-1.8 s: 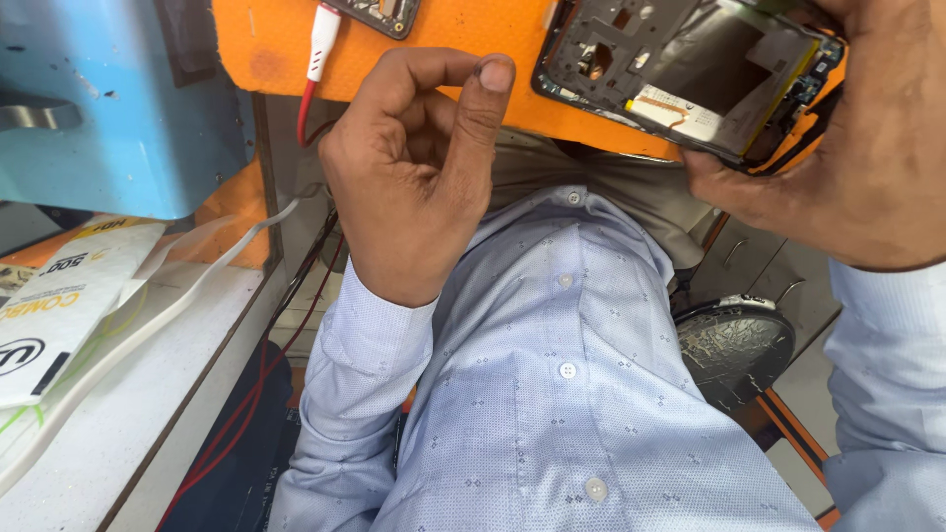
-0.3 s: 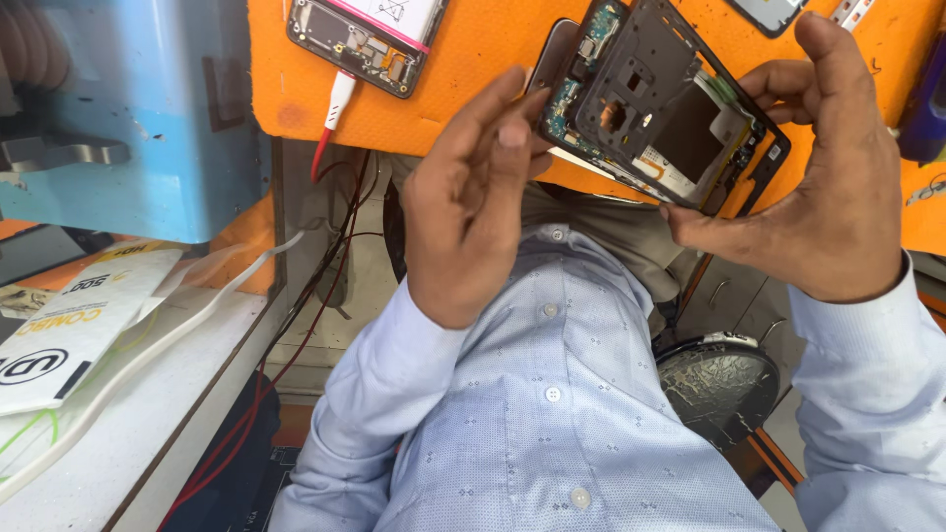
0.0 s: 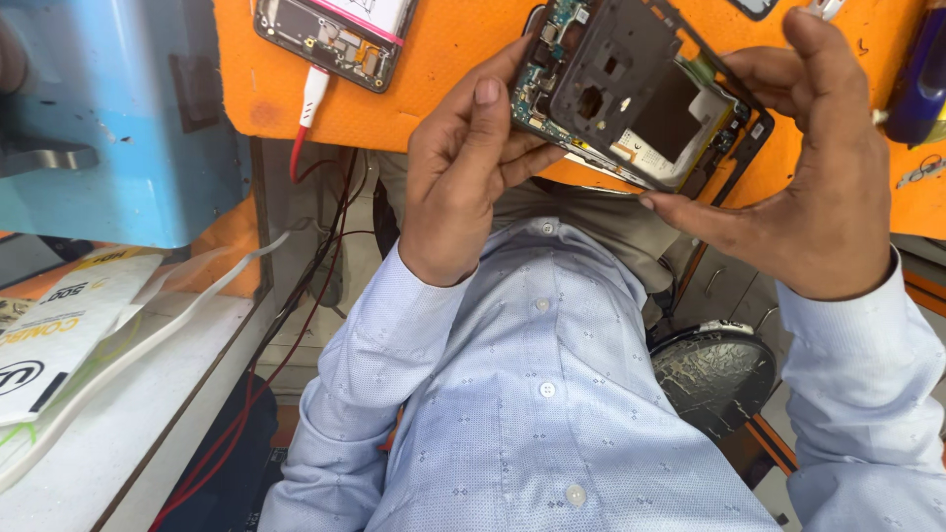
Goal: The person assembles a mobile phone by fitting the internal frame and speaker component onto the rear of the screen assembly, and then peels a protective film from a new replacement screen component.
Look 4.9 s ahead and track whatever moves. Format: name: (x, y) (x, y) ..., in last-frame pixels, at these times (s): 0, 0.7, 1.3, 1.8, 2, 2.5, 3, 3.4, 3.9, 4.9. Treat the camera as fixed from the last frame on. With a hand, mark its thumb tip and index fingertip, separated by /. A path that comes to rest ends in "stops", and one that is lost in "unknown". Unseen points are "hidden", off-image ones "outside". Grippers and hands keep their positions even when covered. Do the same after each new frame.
opened smartphone body: (628, 100) (622, 99) (629, 101) (643, 117) (637, 124) (643, 121) (644, 124) (641, 119) (628, 104) (627, 96)
black plastic inner frame: (658, 92) (736, 95) (717, 104) (643, 117) (683, 106) (657, 115) (644, 120) (635, 117) (621, 97) (612, 85)
left hand: (486, 88)/(533, 46) (576, 170)/(523, 34) (556, 162)/(517, 30) (501, 121)/(519, 48) (497, 122)/(524, 52) (489, 118)/(524, 53) (495, 117)/(528, 55) (524, 119)/(531, 53) (523, 103)/(531, 57) (533, 128)/(533, 86)
right hand: (657, 195)/(796, 15) (708, 189)/(842, 85) (693, 202)/(863, 80) (641, 198)/(796, 70) (675, 197)/(812, 70) (675, 205)/(763, 47) (640, 197)/(791, 60) (645, 190)/(772, 65) (634, 195)/(761, 26) outside

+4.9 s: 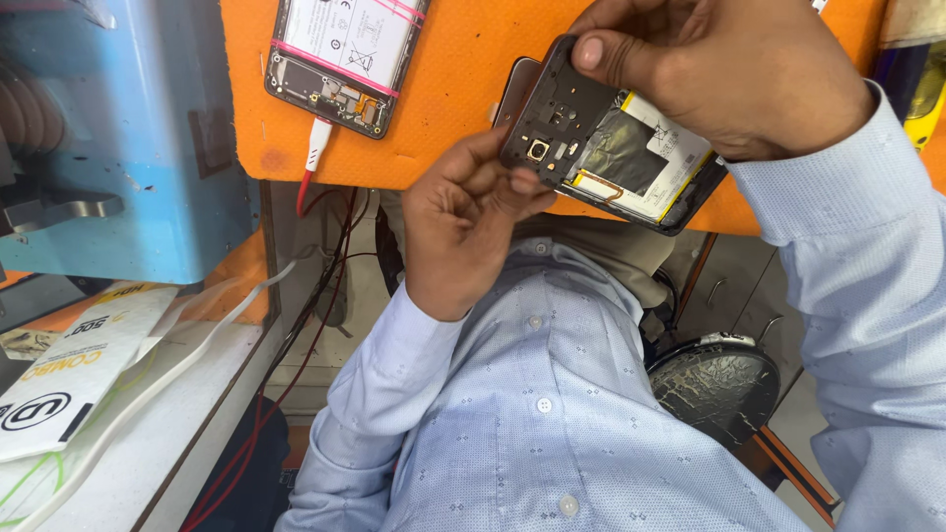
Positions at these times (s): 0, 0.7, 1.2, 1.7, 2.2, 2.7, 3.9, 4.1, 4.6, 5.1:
opened smartphone body: (613, 140) (608, 138) (602, 138) (597, 135) (600, 135) (635, 124) (625, 165) (639, 154) (687, 147) (676, 144)
black plastic inner frame: (599, 130) (594, 131) (587, 129) (585, 129) (591, 129) (631, 120) (624, 171) (638, 161) (686, 154) (676, 149)
metal tweezers: (784, 56) (784, 56) (784, 56) (784, 56) (784, 56) (784, 56) (784, 56) (784, 56) (784, 56) outside
left hand: (526, 171)/(525, 129) (539, 176)/(533, 169) (528, 177)/(525, 171) (532, 178)/(522, 137) (528, 179)/(474, 98) (536, 178)/(514, 130) (599, 219)/(597, 186) (632, 210)/(593, 169) (596, 160)/(600, 140) (597, 151)/(602, 134)
right hand: (575, 55)/(575, 49) (603, 51)/(597, 49) (628, 242)/(656, 80) (633, 221)/(656, 71) (641, 227)/(666, 36) (686, 220)/(686, 71) (695, 187)/(715, 159) (690, 178)/(715, 147) (841, 63)/(847, 72) (874, 145)/(885, 131)

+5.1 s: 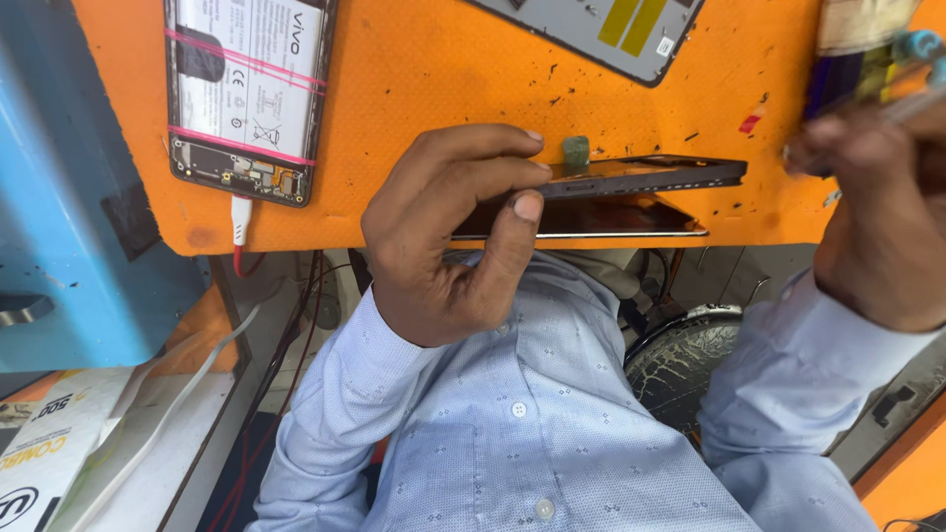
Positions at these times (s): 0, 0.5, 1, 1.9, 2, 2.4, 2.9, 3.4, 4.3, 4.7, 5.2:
opened smartphone body: (606, 177) (598, 175) (591, 146) (598, 155) (600, 155) (598, 153) (599, 154) (601, 155) (597, 158) (605, 163) (613, 178)
metal tweezers: (905, 109) (766, 287) (738, 258) (735, 272) (737, 271) (738, 267) (736, 269) (738, 270) (727, 275) (723, 281) (849, 146)
left hand: (526, 189)/(529, 171) (538, 177)/(542, 158) (542, 150)/(542, 147) (562, 168)/(558, 154) (560, 169)/(557, 155) (558, 167)/(554, 153) (560, 166)/(556, 157) (560, 165)/(557, 155) (561, 171)/(558, 157) (563, 175)/(559, 166) (556, 188)/(557, 175)
right hand: (825, 146)/(836, 129) (676, 231)/(761, 225) (650, 197)/(671, 162) (641, 214)/(669, 203) (647, 212)/(669, 190) (645, 211)/(663, 179) (644, 208)/(662, 189) (640, 211)/(658, 185) (638, 218)/(697, 253) (630, 232)/(691, 262) (781, 163)/(803, 147)

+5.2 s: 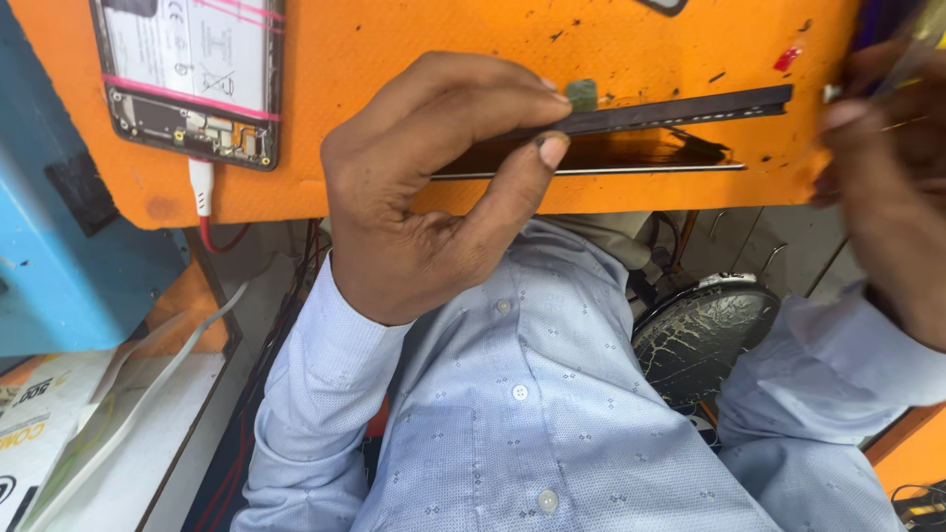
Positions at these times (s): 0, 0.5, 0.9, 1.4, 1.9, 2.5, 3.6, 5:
opened smartphone body: (613, 120) (614, 123) (614, 135) (626, 136) (602, 136) (589, 141) (613, 127) (526, 132)
black replacement screen: (606, 157) (606, 157) (606, 157) (606, 157) (606, 157) (606, 157) (606, 157) (497, 173)
metal tweezers: (894, 77) (799, 17) stops
left hand: (547, 136)/(547, 118) (548, 142)/(548, 125) (555, 149)/(558, 127) (559, 151)/(562, 127) (560, 154)/(562, 124) (559, 158)/(568, 122) (547, 142)/(550, 123) (389, 133)/(397, 108)
right hand: (805, 113)/(830, 94) (774, 138)/(805, 87) (725, 139)/(739, 105) (635, 140)/(603, 136) (650, 151)/(666, 125) (670, 138)/(629, 133) (745, 142)/(727, 131) (640, 168)/(614, 149)

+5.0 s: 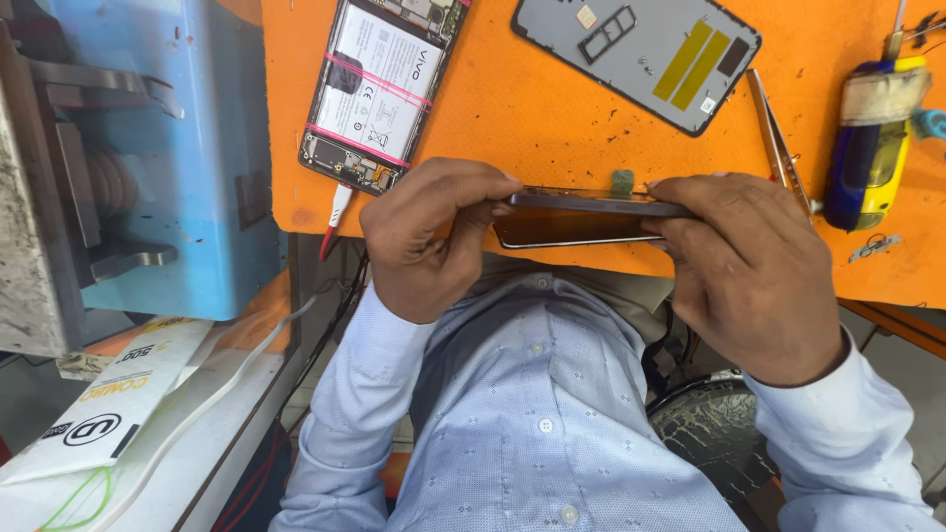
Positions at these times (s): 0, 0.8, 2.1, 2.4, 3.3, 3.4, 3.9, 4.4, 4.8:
opened smartphone body: (599, 204) (641, 178) (774, 161) (792, 133) (728, 155) (734, 149) (636, 154) (652, 207) (638, 203)
black replacement screen: (579, 231) (638, 227) (810, 275) (810, 239) (788, 230) (788, 227) (635, 224) stops
left hand: (495, 192)/(511, 177) (525, 181)/(540, 152) (580, 234)/(586, 223) (594, 249)/(599, 215) (597, 207)/(601, 191) (605, 211)/(601, 194) (588, 281)/(552, 157) (538, 230)/(554, 208) (530, 221)/(551, 207)
right hand: (680, 241)/(663, 224) (717, 217)/(719, 212) (703, 264)/(714, 256) (732, 251)/(733, 236) (706, 257)/(709, 255) (721, 244)/(716, 245) (700, 230)/(701, 218) (695, 253)/(719, 216) (754, 196)/(768, 192)

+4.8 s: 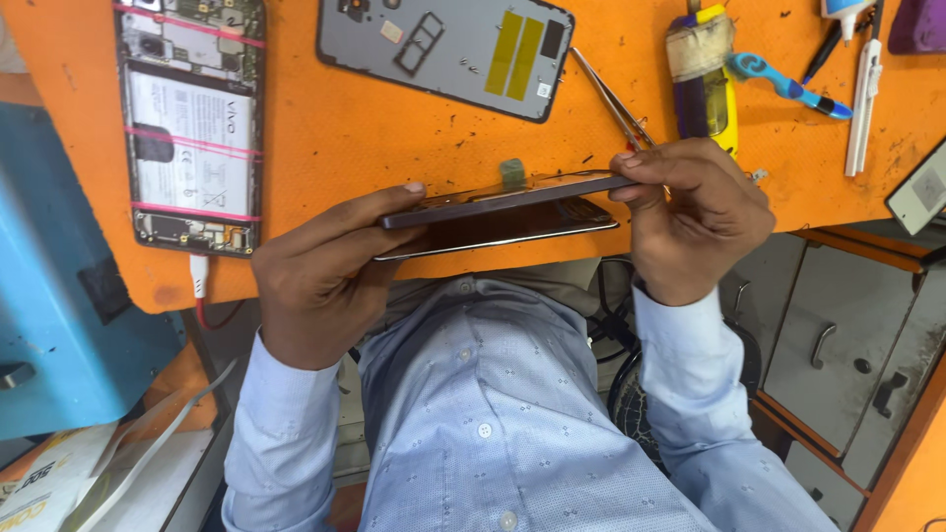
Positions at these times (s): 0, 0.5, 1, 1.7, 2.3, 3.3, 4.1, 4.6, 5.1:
opened smartphone body: (506, 199) (501, 207) (511, 210) (572, 201) (646, 124) (583, 97) (575, 122) (544, 212) (514, 239)
black replacement screen: (500, 232) (492, 240) (497, 249) (580, 250) (673, 180) (632, 145) (585, 128) (543, 237) (520, 260)
left hand: (401, 239)/(413, 224) (397, 234)/(410, 219) (391, 244)/(409, 229) (461, 241)/(448, 173) (493, 236)/(487, 190) (477, 264)/(481, 211) (454, 268)/(453, 209) (505, 227)/(507, 164) (489, 245)/(478, 159)
right hand: (619, 169)/(628, 164) (607, 171)/(620, 177) (619, 195)/(622, 164) (596, 260)/(577, 214) (614, 209)/(615, 181) (625, 192)/(606, 167) (572, 217)/(581, 179) (561, 283)/(570, 231) (570, 296)/(607, 223)

